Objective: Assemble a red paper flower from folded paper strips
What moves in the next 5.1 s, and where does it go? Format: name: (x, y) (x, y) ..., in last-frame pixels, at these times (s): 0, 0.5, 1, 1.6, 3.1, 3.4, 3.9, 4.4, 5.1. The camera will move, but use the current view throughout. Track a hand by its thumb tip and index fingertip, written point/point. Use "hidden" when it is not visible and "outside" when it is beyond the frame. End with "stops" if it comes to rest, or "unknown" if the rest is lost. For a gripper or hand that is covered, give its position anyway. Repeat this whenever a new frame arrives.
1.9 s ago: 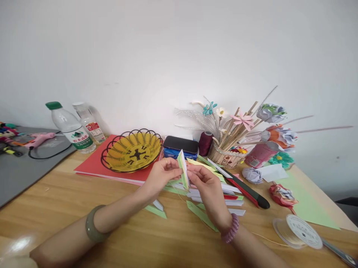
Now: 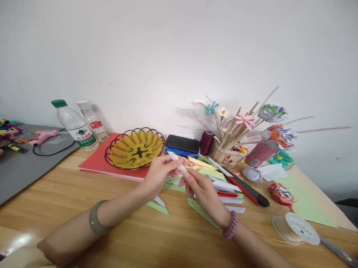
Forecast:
stack of folded paper strips: (181, 168) (181, 169) (183, 164) (183, 170) (187, 171) (189, 174) (190, 170) (191, 171) (191, 191)
left hand: (183, 160)/(185, 163) (176, 152)/(181, 156) (186, 162)/(190, 160) (186, 162)/(191, 164) (192, 171)/(188, 184) (192, 179)/(184, 188) (190, 173)/(189, 185) (190, 171)/(189, 182) (181, 187)/(186, 187)
right hand: (184, 172)/(181, 185) (185, 172)/(188, 190) (189, 173)/(184, 178) (180, 193)/(188, 155) (196, 167)/(191, 149) (189, 169)/(185, 173) (193, 165)/(191, 169) (195, 167)/(192, 170) (200, 193)/(198, 195)

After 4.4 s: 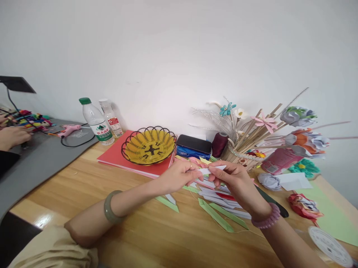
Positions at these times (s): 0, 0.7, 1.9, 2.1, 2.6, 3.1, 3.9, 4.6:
stack of folded paper strips: (205, 172) (204, 194) (195, 227) (191, 236) (172, 241) (170, 196) (163, 205) (166, 201)
white-faced stack of folded paper strips: (157, 181) (157, 181) (157, 181) (157, 181) (157, 181) (156, 174) (159, 171) (160, 171)
left hand: (204, 171)/(202, 182) (194, 187)/(198, 187) (191, 221)/(187, 223) (185, 230)/(181, 230) (158, 202)/(159, 201) (151, 178)/(152, 179) (159, 181)/(162, 176) (163, 171)/(164, 180)
right hand: (210, 168)/(206, 171) (214, 195)/(210, 196) (207, 231)/(204, 233) (203, 237)/(203, 244) (188, 241)/(189, 253) (181, 200)/(179, 206) (171, 212)/(174, 211) (180, 199)/(183, 202)

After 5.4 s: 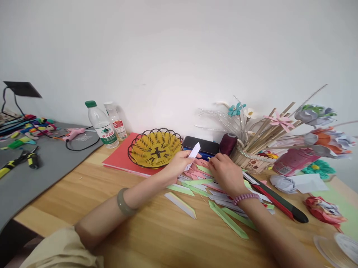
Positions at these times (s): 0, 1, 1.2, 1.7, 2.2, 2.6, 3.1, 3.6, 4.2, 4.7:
white-faced stack of folded paper strips: (192, 156) (194, 157) (199, 160) (197, 161) (199, 163) (197, 162) (198, 169) (195, 166) (186, 150) (190, 152)
orange folded paper strip: hidden (210, 163) (201, 169) (200, 168) (204, 162) (223, 162) (202, 167) (203, 163) (221, 166) hidden
left hand: (196, 159)/(201, 157) (199, 162)/(204, 160) (205, 160)/(209, 163) (202, 160)/(206, 164) (208, 161)/(211, 165) (202, 159)/(204, 165) (208, 162)/(211, 171) (209, 162)/(207, 179) (194, 143)/(199, 150) (198, 148)/(201, 155)
right hand: (211, 161)/(212, 166) (215, 153)/(217, 154) (205, 159)/(208, 159) (206, 158)/(208, 158) (207, 159)/(209, 155) (225, 152)/(224, 151) (207, 158)/(208, 155) (203, 161)/(204, 161) (219, 157)/(219, 159) (215, 167)/(212, 167)

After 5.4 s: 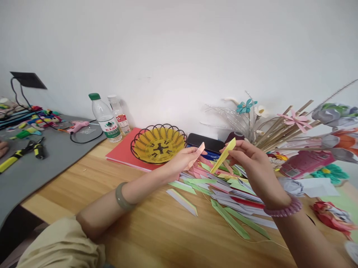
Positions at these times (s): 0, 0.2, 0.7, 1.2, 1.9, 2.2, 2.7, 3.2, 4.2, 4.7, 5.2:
white-faced stack of folded paper strips: (197, 155) (199, 159) (200, 163) (203, 168) (195, 159) (195, 159) (196, 157) (186, 146) (191, 151) stops
yellow folded paper strip: (223, 156) (217, 160) (207, 167) (203, 171) (196, 161) (196, 162) (195, 174) (229, 161) (223, 164) (223, 164) hidden
left hand: (206, 148)/(208, 156) (208, 152)/(210, 158) (211, 158)/(212, 161) (214, 161)/(213, 167) (200, 151)/(203, 151) (200, 151)/(204, 150) (200, 151)/(204, 150) (189, 140)/(194, 137) (195, 147)/(201, 145) (194, 145)/(200, 144) (193, 144)/(199, 142)
right hand: (226, 150)/(223, 149) (225, 152)/(218, 152) (213, 154)/(212, 157) (209, 157)/(213, 162) (197, 170)/(205, 170) (198, 169)/(200, 170) (196, 167)/(199, 173) (230, 159)/(230, 162) (212, 186)/(206, 188) (211, 178)/(210, 186) (213, 170)/(211, 176)

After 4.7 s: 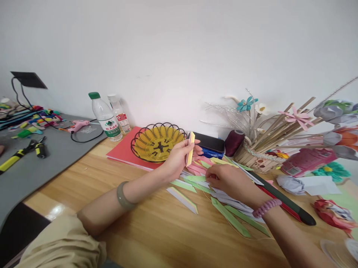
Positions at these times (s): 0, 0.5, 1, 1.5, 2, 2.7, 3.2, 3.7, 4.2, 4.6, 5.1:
white-faced stack of folded paper strips: (190, 149) (189, 149) (199, 156) (201, 157) (200, 157) (208, 160) (210, 229) (202, 241) (195, 232) (194, 227) (194, 232)
green folded paper strip: hidden (201, 172) (207, 156) (205, 155) (201, 157) (211, 157) hidden hidden hidden hidden hidden
left hand: (194, 143)/(200, 142) (193, 142)/(199, 140) (205, 151)/(210, 151) (205, 152)/(210, 148) (208, 154)/(209, 149) (220, 163)/(213, 174) (208, 229)/(209, 229) (194, 237)/(194, 237) (181, 226)/(183, 227) (181, 224)/(185, 222) (182, 225)/(183, 230)
right hand: (212, 176)/(210, 183) (213, 168)/(211, 174) (206, 157)/(210, 160) (206, 161)/(207, 163) (207, 163)/(201, 162) (218, 163)/(209, 141) (225, 230)/(209, 222) (227, 254)/(212, 249) (230, 257)/(211, 234) (224, 254)/(206, 226) (224, 254)/(205, 234)

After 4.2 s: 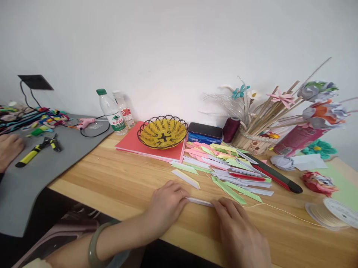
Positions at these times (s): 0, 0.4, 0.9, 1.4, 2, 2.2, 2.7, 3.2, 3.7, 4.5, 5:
white-faced stack of folded paper strips: (199, 202) (198, 199) (198, 202) (210, 197) (216, 189) (218, 187) (213, 182) (205, 181) (198, 183) (188, 185) (188, 185)
green folded paper strip: hidden hidden hidden hidden (219, 189) (220, 187) (215, 181) hidden hidden hidden hidden
left hand: (187, 198)/(188, 199) (186, 196)/(190, 196) (188, 197)/(189, 202) (202, 202)/(204, 198) (216, 197)/(218, 200) (214, 193)/(215, 199) (214, 186)/(220, 189) (211, 180)/(199, 194) (208, 175)/(201, 191) (185, 180)/(186, 180) (189, 190)/(192, 186)
right hand: (229, 217)/(212, 202) (224, 216)/(208, 197) (224, 216)/(207, 203) (218, 196)/(213, 195) (218, 192)/(216, 189) (218, 188)/(218, 186) (221, 176)/(218, 181) (217, 186)/(206, 177) (221, 183)/(205, 179) (199, 188)/(195, 188) (198, 189)/(196, 191)

